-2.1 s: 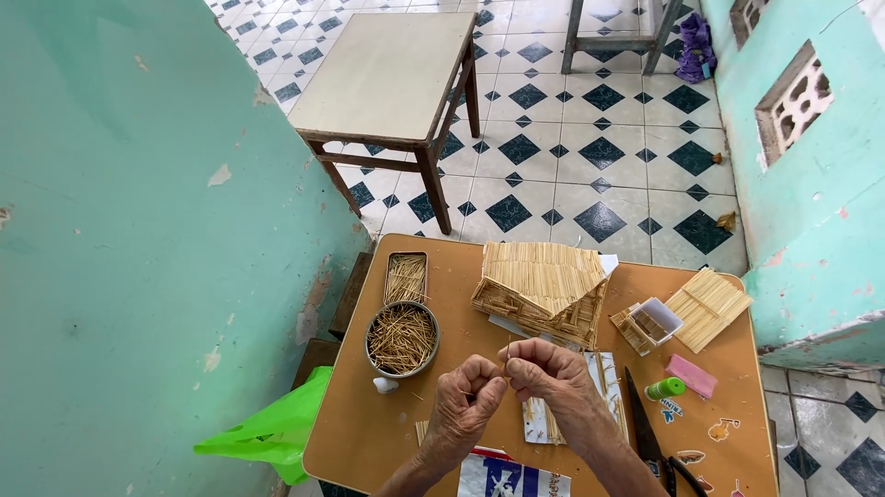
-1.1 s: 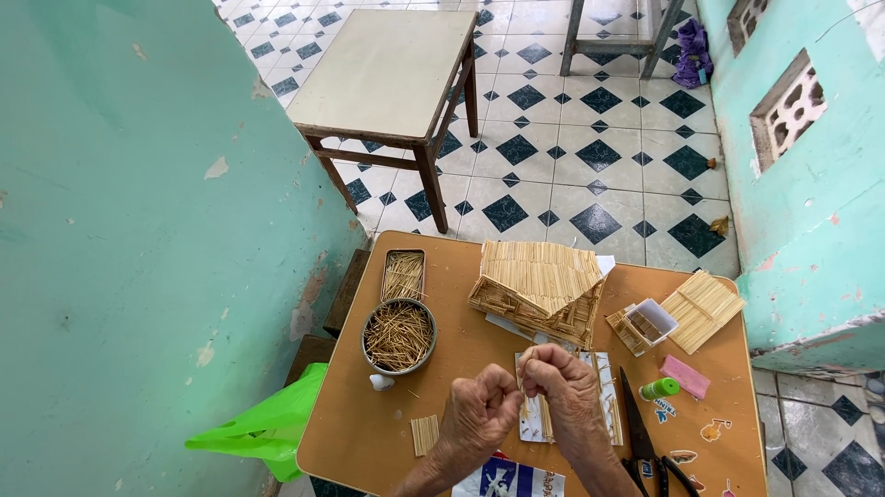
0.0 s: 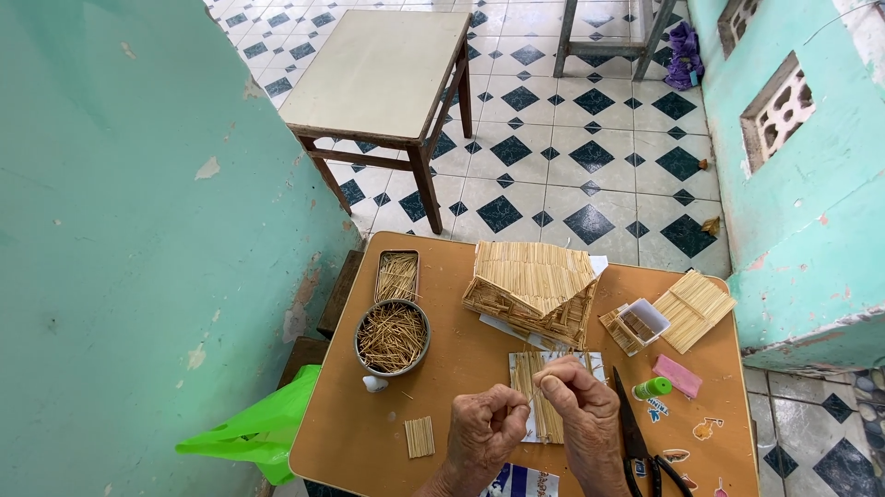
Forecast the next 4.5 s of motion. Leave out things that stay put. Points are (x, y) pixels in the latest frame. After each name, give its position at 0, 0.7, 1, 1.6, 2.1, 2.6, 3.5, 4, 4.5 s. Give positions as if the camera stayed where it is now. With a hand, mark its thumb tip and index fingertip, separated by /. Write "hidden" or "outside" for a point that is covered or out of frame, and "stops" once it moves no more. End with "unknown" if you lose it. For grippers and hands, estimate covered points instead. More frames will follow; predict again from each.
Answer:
thin wooden toothpick: (532, 392) (532, 396) (531, 401) (544, 403) (541, 411) (530, 411) (517, 410) (512, 411) (498, 410)
left hand: (521, 408)/(524, 419) (526, 410)/(516, 422) (524, 404)/(519, 418) (537, 412)/(534, 416) (541, 421)/(531, 429) (537, 421)/(528, 430) (523, 416)/(515, 427) (517, 418)/(516, 427) (499, 408)/(498, 407)
right hand: (545, 380)/(538, 386) (549, 381)/(539, 386) (544, 396)/(541, 392) (562, 399)/(554, 398) (548, 405)/(542, 399) (535, 411)/(542, 416) (520, 416)/(520, 412) (516, 407)/(515, 415) (487, 424)/(489, 413)

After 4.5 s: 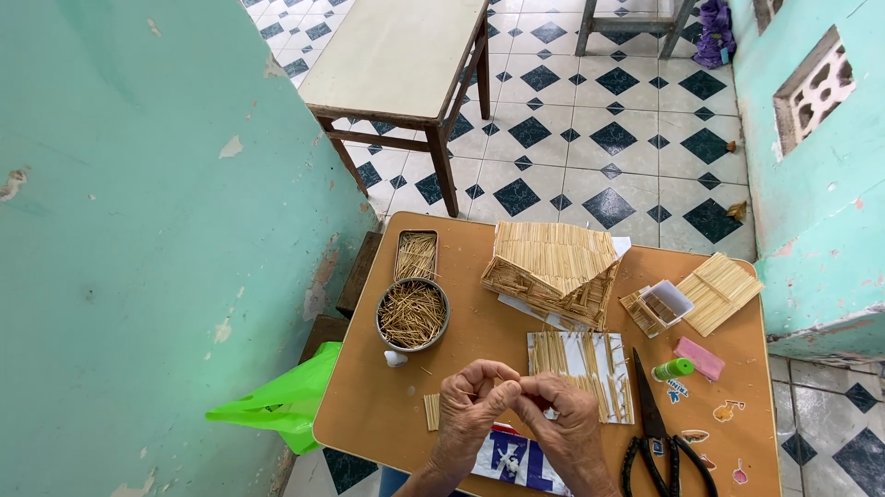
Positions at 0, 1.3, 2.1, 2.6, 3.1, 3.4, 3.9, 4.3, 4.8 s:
thin wooden toothpick: (519, 385) (506, 432) (511, 432) (521, 435) (521, 434) (517, 431) (522, 434) stops
left hand: (519, 383)/(518, 382) (501, 421)/(500, 420) (506, 421)/(503, 421) (519, 434)/(515, 431) (518, 433)/(516, 432) (514, 428)/(512, 430) (519, 433)/(517, 435) (524, 436)/(520, 437) (516, 430)/(512, 432)
right hand: (507, 398)/(509, 388) (512, 460)/(505, 441) (540, 456)/(523, 448) (527, 442)/(525, 434) (520, 441)/(525, 434) (527, 442)/(521, 437) (526, 439)/(524, 443) (526, 446)/(527, 449) (528, 449)/(530, 452)

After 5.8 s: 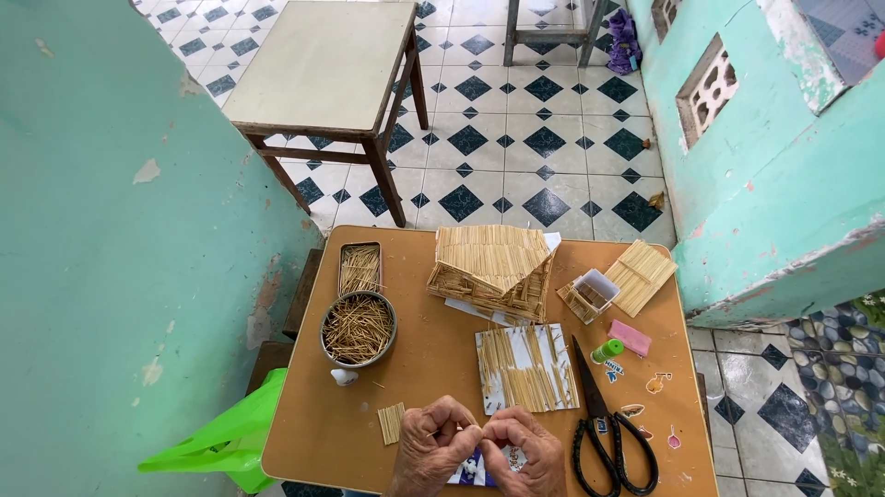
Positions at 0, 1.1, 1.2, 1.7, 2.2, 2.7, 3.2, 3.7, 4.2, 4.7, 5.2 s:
thin wooden toothpick: (481, 433) (480, 424) (484, 427) (473, 424) (476, 424) (475, 426) (483, 434) (490, 433) (497, 432) (514, 429) (500, 378)
left hand: (476, 429)/(468, 436) (484, 428)/(480, 429) (487, 430)/(481, 427) (475, 430)/(471, 432) (480, 429)/(469, 431) (473, 428)/(468, 428) (482, 440)/(476, 439) (498, 446)/(484, 450) (486, 442)/(482, 449) (499, 444)/(494, 448) (487, 396)/(487, 404)
right hand: (480, 438)/(481, 440) (486, 438)/(485, 435) (483, 439)/(487, 441) (467, 437)/(463, 441) (473, 447)/(476, 443) (468, 450)/(467, 443) (472, 458)/(473, 446) (498, 433)/(493, 426) (514, 428)/(514, 428) (533, 416)/(533, 422) (520, 379)/(516, 370)

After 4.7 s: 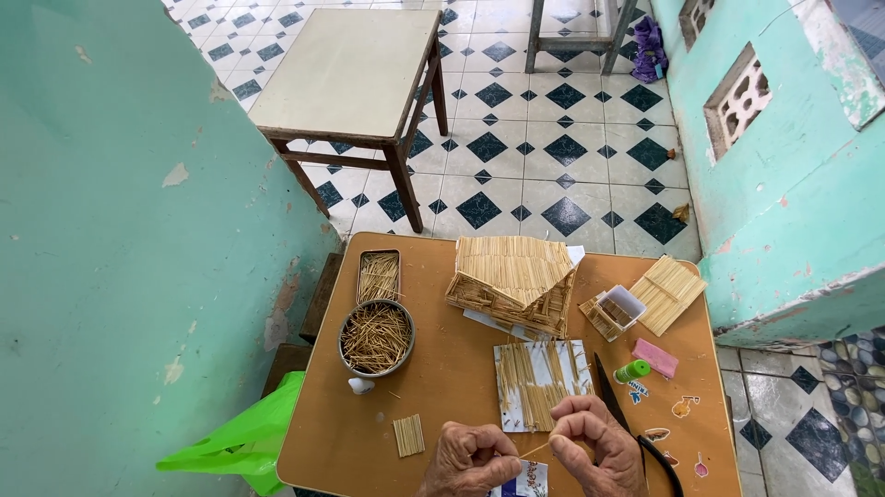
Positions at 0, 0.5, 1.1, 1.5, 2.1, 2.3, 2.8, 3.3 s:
thin wooden toothpick: (535, 449) (522, 396) (533, 377) (512, 376) (506, 380) (504, 382) (506, 381) (512, 378)
left hand: (520, 464)/(514, 468) (508, 414)/(507, 422) (500, 405)/(504, 400) (501, 437)/(496, 417) (498, 432)/(497, 419) stops
right hand: (555, 436)/(555, 442) (543, 398)/(539, 388) (544, 359)/(543, 350) (518, 374)/(515, 367) (510, 376)/(511, 373) (510, 379)/(510, 374) (512, 377)/(509, 373) (518, 374)/(512, 372)

